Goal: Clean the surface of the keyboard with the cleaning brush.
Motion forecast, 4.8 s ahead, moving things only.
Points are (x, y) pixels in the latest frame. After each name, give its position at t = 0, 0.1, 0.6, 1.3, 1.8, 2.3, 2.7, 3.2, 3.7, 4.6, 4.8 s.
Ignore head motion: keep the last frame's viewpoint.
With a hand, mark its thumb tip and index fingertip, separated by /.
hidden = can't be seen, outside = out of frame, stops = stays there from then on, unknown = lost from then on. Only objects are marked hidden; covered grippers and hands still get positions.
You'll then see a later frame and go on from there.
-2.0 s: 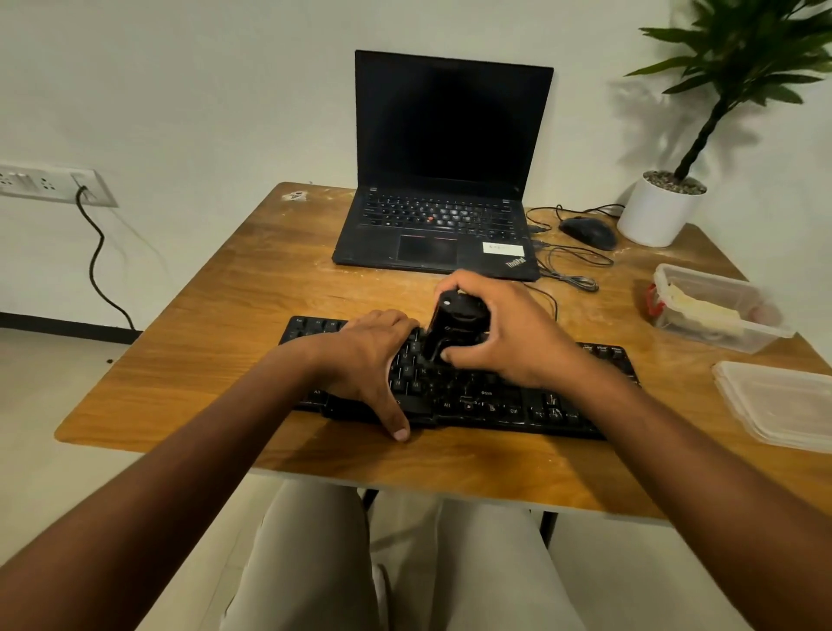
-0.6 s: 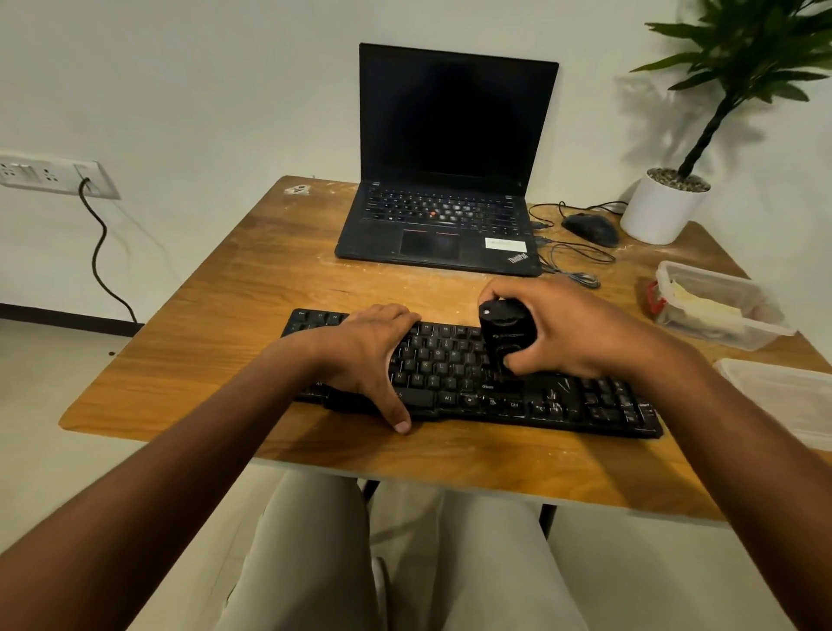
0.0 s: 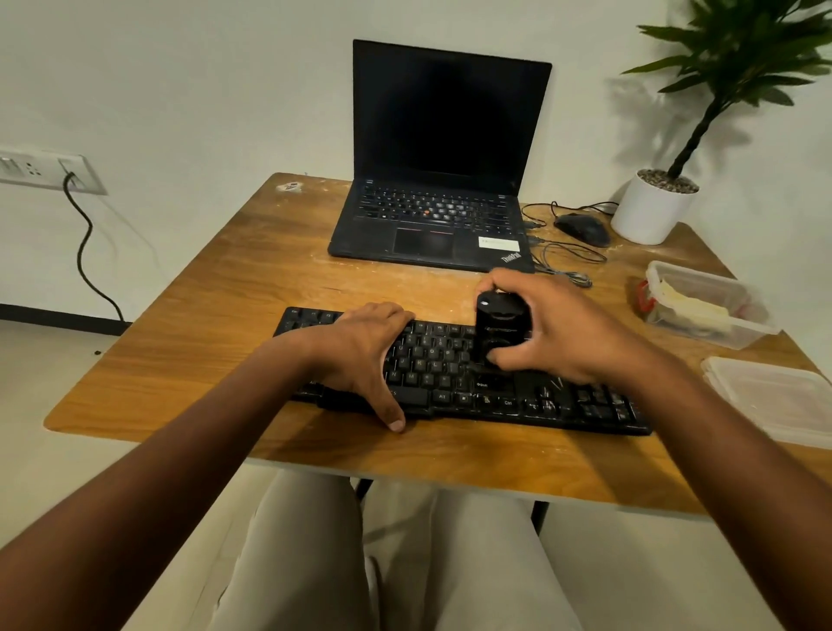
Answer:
black cleaning brush: (501, 328) (465, 334) (481, 336) (466, 350) (460, 354) (484, 357) (487, 348) (473, 358) (447, 356) (456, 306) (469, 279)
right hand: (489, 360)/(476, 308) (454, 369)/(445, 316) (468, 371)/(459, 315) (454, 382)/(444, 329) (447, 387)/(439, 333) (475, 392)/(459, 338) (477, 381)/(467, 326) (465, 390)/(452, 334) (435, 386)/(426, 332) (448, 336)/(440, 288) (460, 308)/(455, 260)

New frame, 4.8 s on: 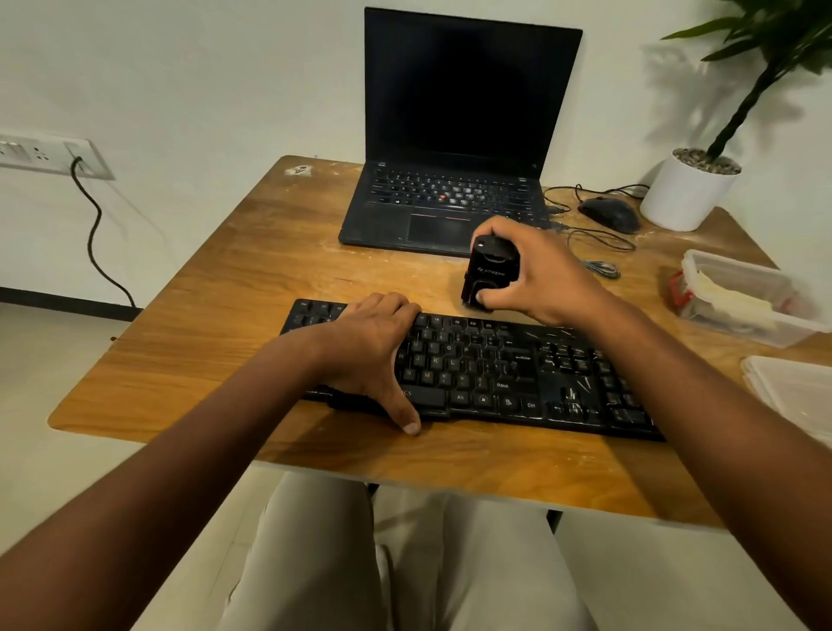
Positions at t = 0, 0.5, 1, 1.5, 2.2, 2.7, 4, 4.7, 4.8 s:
black cleaning brush: (490, 272) (503, 314) (524, 349) (520, 285) (526, 286) (527, 302) (571, 279) (573, 295) (610, 297)
left hand: (416, 426)/(424, 305) (417, 428)/(424, 303) (418, 427)/(425, 301) (418, 428)/(425, 302) (418, 427)/(425, 302) (418, 426)/(425, 302) (510, 428)/(510, 306) (501, 430)/(498, 321) (502, 431)/(497, 322)
right hand: (480, 303)/(475, 250) (493, 347)/(483, 294) (514, 383)/(500, 325) (506, 316)/(506, 262) (513, 316)/(512, 263) (517, 335)/(509, 281) (544, 296)/(572, 250) (547, 305)/(582, 264) (575, 312)/(613, 269)

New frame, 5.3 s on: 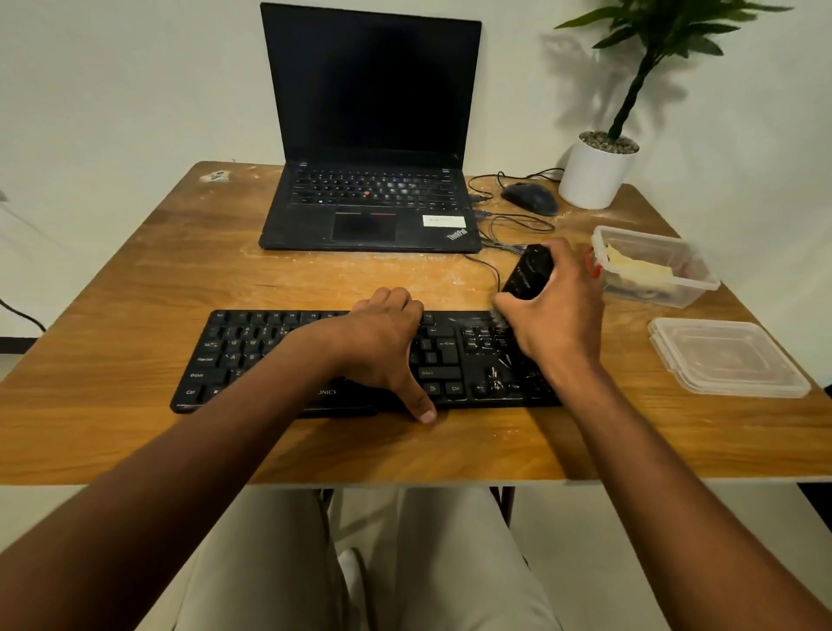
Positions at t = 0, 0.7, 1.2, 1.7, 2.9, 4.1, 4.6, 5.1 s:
black cleaning brush: (525, 278) (480, 280) (463, 279) (502, 267) (483, 284) (493, 287) (506, 300) (499, 292)
right hand: (499, 291)/(534, 247) (468, 306)/(468, 248) (452, 305)/(451, 248) (481, 288)/(492, 237) (476, 311)/(468, 256) (472, 306)/(492, 255) (483, 321)/(500, 262) (484, 321)/(487, 263)

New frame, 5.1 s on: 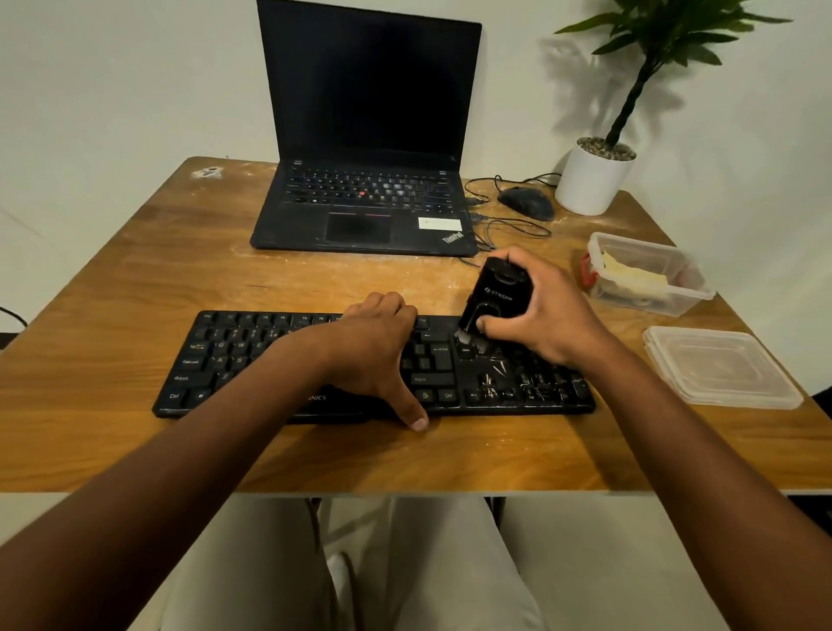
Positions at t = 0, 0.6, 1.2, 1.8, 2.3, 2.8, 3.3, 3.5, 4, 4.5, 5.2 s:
black cleaning brush: (495, 298) (494, 277) (489, 298) (508, 306) (526, 299) (526, 311) (502, 335) (534, 334) (525, 322) (498, 350) (539, 336)
right hand: (479, 327)/(484, 269) (478, 305)/(478, 246) (477, 330)/(470, 269) (499, 337)/(484, 285) (514, 332)/(505, 272) (509, 344)/(508, 283) (491, 366)/(486, 304) (522, 367)/(506, 305) (510, 358)/(500, 293) (488, 383)/(477, 320) (526, 370)/(513, 306)

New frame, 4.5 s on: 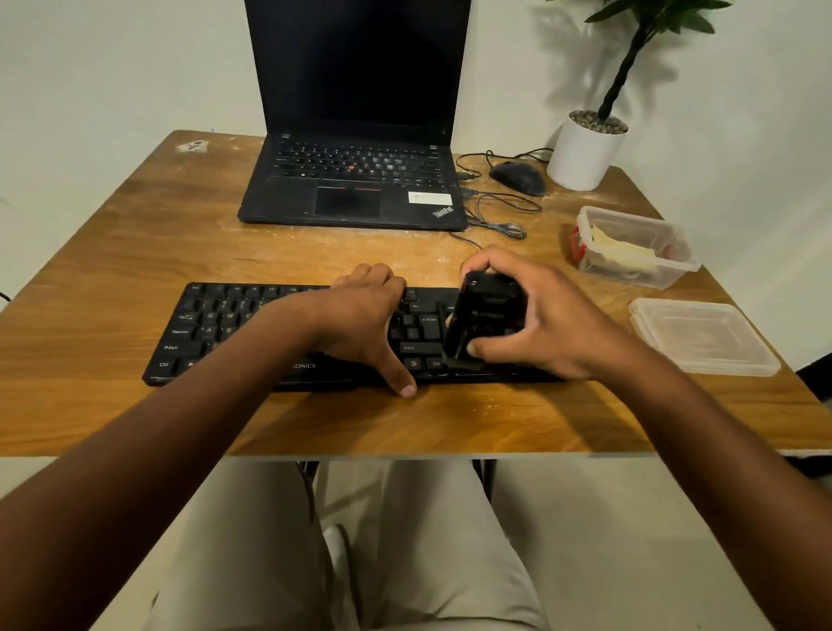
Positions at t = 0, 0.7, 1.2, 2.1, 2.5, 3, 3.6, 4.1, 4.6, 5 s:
black cleaning brush: (484, 316) (524, 302) (503, 301) (489, 273) (486, 289) (484, 288) (483, 270) (506, 310) (566, 229) (560, 260)
left hand: (408, 394)/(405, 289) (409, 394)/(406, 288) (409, 393)/(406, 289) (408, 394)/(407, 289) (409, 394)/(408, 290) (408, 394)/(407, 290) (409, 394)/(409, 286) (408, 394)/(407, 289) (438, 387)/(440, 265) (468, 393)/(468, 291)
right hand: (474, 350)/(463, 287) (512, 336)/(499, 273) (495, 336)/(484, 272) (477, 306)/(473, 241) (473, 319)/(471, 258) (474, 318)/(465, 260) (474, 297)/(470, 239) (493, 344)/(487, 285) (543, 253)/(564, 198) (544, 289)/(546, 235)

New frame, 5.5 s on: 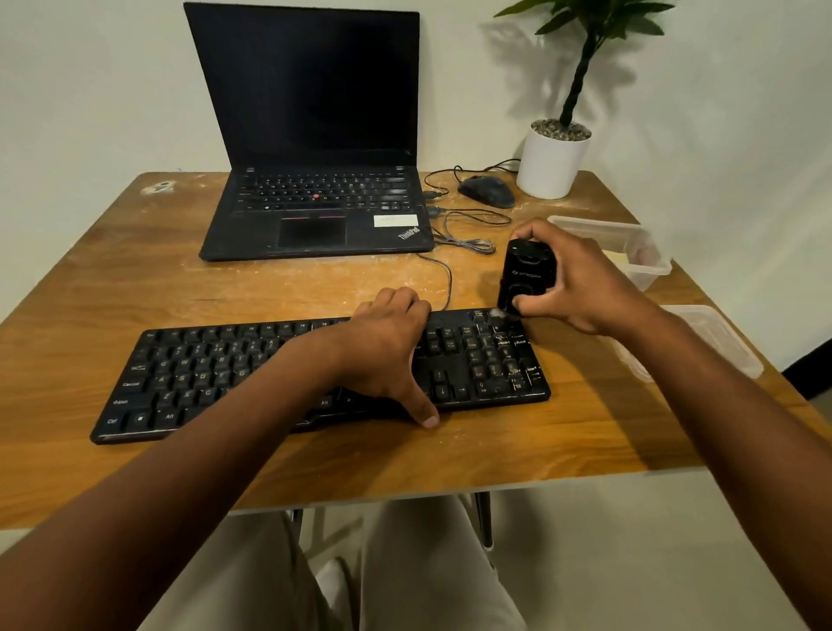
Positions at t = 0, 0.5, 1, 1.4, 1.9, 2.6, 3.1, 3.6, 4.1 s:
black cleaning brush: (526, 276) (538, 274) (537, 271) (525, 278) (533, 272) (481, 282) (487, 293) (486, 297) (497, 307)
right hand: (514, 308)/(511, 250) (523, 305)/(524, 246) (524, 303)/(522, 244) (511, 310)/(508, 252) (521, 304)/(517, 248) (472, 312)/(472, 251) (480, 323)/(478, 265) (480, 326)/(472, 272) (489, 339)/(482, 284)

